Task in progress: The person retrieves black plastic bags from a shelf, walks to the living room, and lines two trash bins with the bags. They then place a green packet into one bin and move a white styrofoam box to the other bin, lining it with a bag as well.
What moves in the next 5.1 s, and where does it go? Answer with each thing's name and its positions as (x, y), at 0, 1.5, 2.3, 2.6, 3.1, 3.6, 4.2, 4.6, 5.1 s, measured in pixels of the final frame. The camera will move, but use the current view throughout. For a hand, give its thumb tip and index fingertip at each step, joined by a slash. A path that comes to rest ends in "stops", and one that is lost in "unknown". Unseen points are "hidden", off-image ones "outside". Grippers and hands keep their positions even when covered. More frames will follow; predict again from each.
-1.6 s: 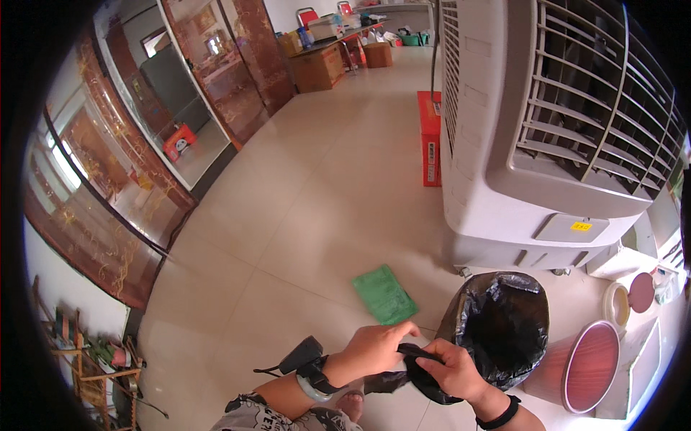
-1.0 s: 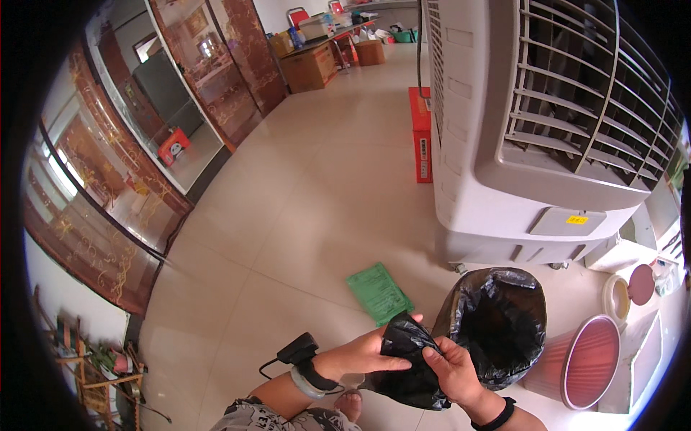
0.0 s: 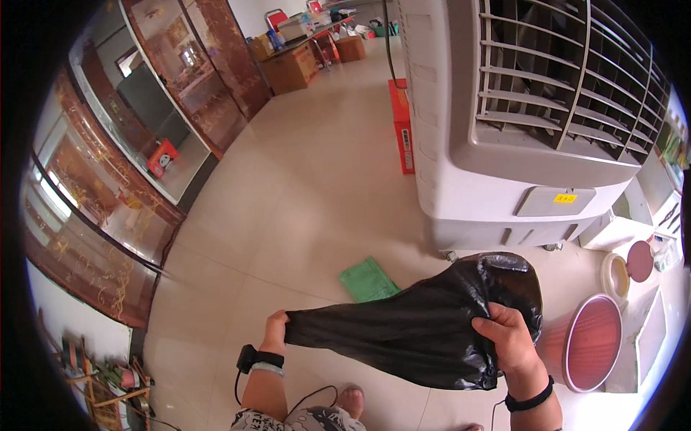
black plastic bag: (416, 329) (403, 324) (400, 349) (400, 329) (368, 328) (355, 298) (333, 343) (347, 322) (349, 322)
left hand: (285, 317)/(292, 313) (412, 350)/(410, 351) (400, 343)/(400, 355) (390, 329)/(392, 334) (373, 334)/(378, 331) (291, 292)/(295, 294) (327, 294)/(319, 288) (321, 281)/(325, 278) (327, 310)/(325, 297)
right hand: (475, 320)/(469, 322) (445, 341)/(450, 342) (407, 349)/(414, 354) (409, 341)/(413, 325) (382, 343)/(381, 339) (437, 299)/(436, 293) (406, 287)/(403, 274) (380, 310)/(372, 306) (393, 292)/(387, 284)

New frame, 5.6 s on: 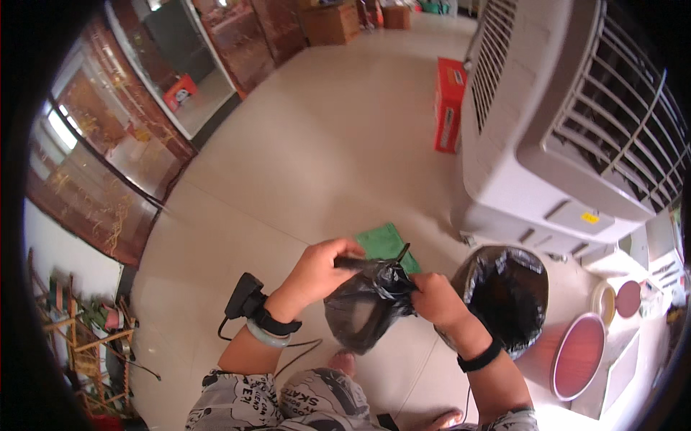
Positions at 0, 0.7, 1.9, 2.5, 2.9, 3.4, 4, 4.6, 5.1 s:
black plastic bag: (369, 298) (393, 202) (330, 279) (261, 188) (323, 284) (420, 335) (475, 324) (576, 364) (594, 367)
left hand: (346, 266)/(351, 253) (240, 221)/(241, 206) (281, 251)/(283, 239) (161, 196)/(162, 187) (192, 217)/(199, 202) (330, 256)/(333, 236) outside outside (581, 327)/(579, 331)
right hand: (413, 288)/(412, 270) (510, 209)/(497, 200) (437, 264)/(435, 261) (392, 252)/(384, 240) (461, 259)/(450, 244) (510, 264)/(507, 238) (455, 354)/(451, 338) (554, 372)/(563, 356) (620, 353)/(628, 346)

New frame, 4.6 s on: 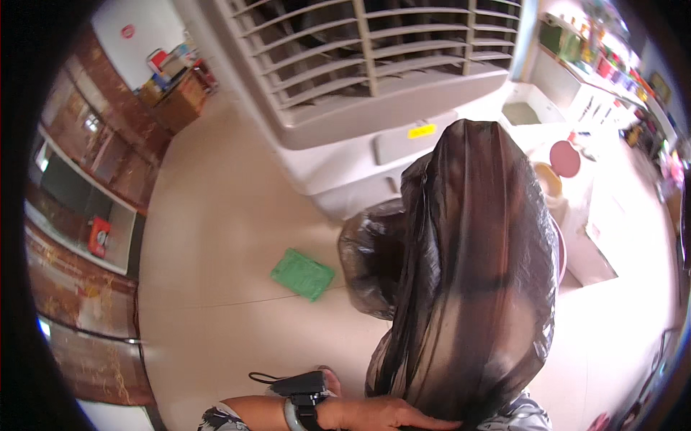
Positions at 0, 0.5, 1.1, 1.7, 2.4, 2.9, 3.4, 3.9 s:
black plastic bag: (475, 280) (532, 259) (539, 249) (558, 274) (510, 232) (510, 235) (520, 232) (512, 264)
left hand: outside/(454, 419) (470, 236)/(482, 237) (493, 202)/(507, 200) (562, 330)/(570, 296) (537, 280)/(542, 268) (515, 258)/(515, 256) (509, 257)/(511, 255) (521, 261)/(524, 257)
right hand: (434, 306)/(430, 286) (566, 222)/(570, 209) (590, 255)/(595, 241) (566, 246)/(569, 228) (552, 273)/(552, 262) (557, 275)/(560, 258) (564, 275)/(559, 274) (575, 251)/(572, 260)

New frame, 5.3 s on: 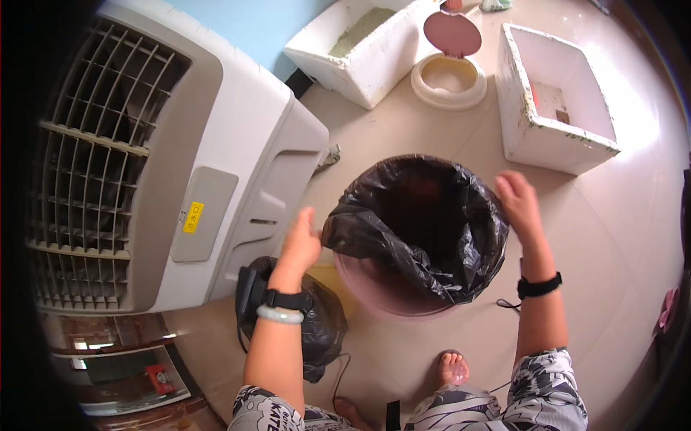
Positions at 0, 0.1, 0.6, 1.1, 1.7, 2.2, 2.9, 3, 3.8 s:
black plastic bag: (419, 224) (422, 227) (414, 247) (349, 179) stops
green packet: (256, 342) (256, 342) (256, 342) (256, 342) (256, 342) (256, 342) (256, 342) (256, 342) (272, 335)
yellow bin with black liner: (308, 318) (308, 318) (308, 318) (308, 318) (291, 317) (295, 307) (294, 314) (301, 313) (337, 258)
left hand: (319, 233)/(321, 214) (316, 232)/(325, 195) (372, 334)/(373, 326) outside/(381, 399) (377, 380)/(387, 362) (347, 347)/(341, 327) (270, 355)/(255, 341) (289, 354)/(295, 344) (293, 342)/(297, 349)
right hand: (497, 178)/(499, 178) (508, 199)/(511, 178) (458, 336)/(450, 325) (469, 287)/(468, 256) (439, 238)/(451, 210) (405, 252)/(406, 229) (431, 255)/(421, 258) (444, 218)/(437, 220) (415, 327)/(410, 314)

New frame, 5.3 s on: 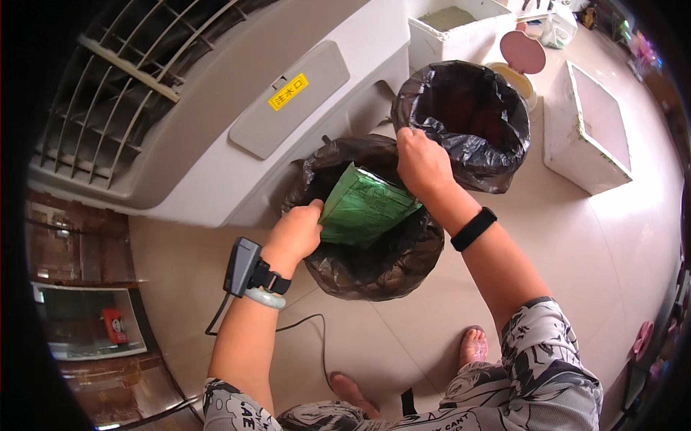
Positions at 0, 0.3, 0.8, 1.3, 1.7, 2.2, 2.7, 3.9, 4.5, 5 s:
green packet: (365, 207) (373, 214) (337, 133) (357, 178) (301, 189) (369, 228) hidden hidden (368, 229) (368, 229)
yellow bin with black liner: (365, 226) (367, 210) (380, 223) (380, 223) (380, 209) (377, 214) (373, 209) (343, 219) (375, 239) (366, 246)
left hand: (316, 225)/(318, 212) (330, 231)/(333, 216) (355, 203)/(350, 193) (292, 203)/(294, 184) (257, 211)/(273, 186) (364, 200)/(361, 200) (359, 214)/(367, 196) (347, 212)/(355, 202) (300, 219)/(286, 212) (276, 225)/(287, 220)
right hand: (404, 150)/(406, 146) (411, 134)/(415, 131) (392, 154)/(410, 112) (425, 191)/(423, 179) (420, 200)/(415, 173) (416, 199)/(416, 167) (415, 196)/(415, 167) (388, 194)/(398, 171) (434, 180)/(437, 163) (440, 196)/(440, 185)

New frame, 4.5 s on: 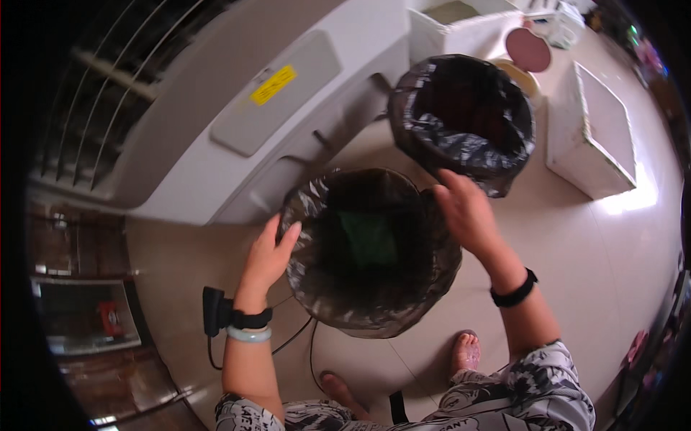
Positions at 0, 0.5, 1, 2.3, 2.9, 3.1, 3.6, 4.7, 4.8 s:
black plastic bag: (462, 121) (462, 121) (462, 121) (585, 306) (643, 293) (653, 261) (645, 250) hidden hidden
pink ribbed trash bin: (462, 125) (462, 125) (462, 125) (582, 309) (640, 298) (652, 266) (637, 243) hidden hidden
white bin lid with pink flap: (519, 69) (519, 69) (519, 69) (519, 69) (519, 69) (519, 69) (514, 88) (680, 195) (681, 212)
yellow bin with black liner: (371, 251) (362, 256) (361, 256) (364, 217) stops
left hand: (292, 226)/(278, 218) (267, 232)/(280, 224) (319, 309)/(339, 313) outside (521, 235)/(510, 224) (532, 161)/(521, 156) (503, 133)/(503, 123) (660, 248)/(662, 236) (655, 264)/(658, 251)
right hand: (438, 192)/(441, 172) (443, 208)/(443, 195) (523, 177)/(524, 169) (568, 365)/(573, 352) (618, 361)/(620, 351) (636, 337)/(636, 326) (632, 316)/(627, 309) (656, 286)/(651, 288) (662, 279)/(656, 279)

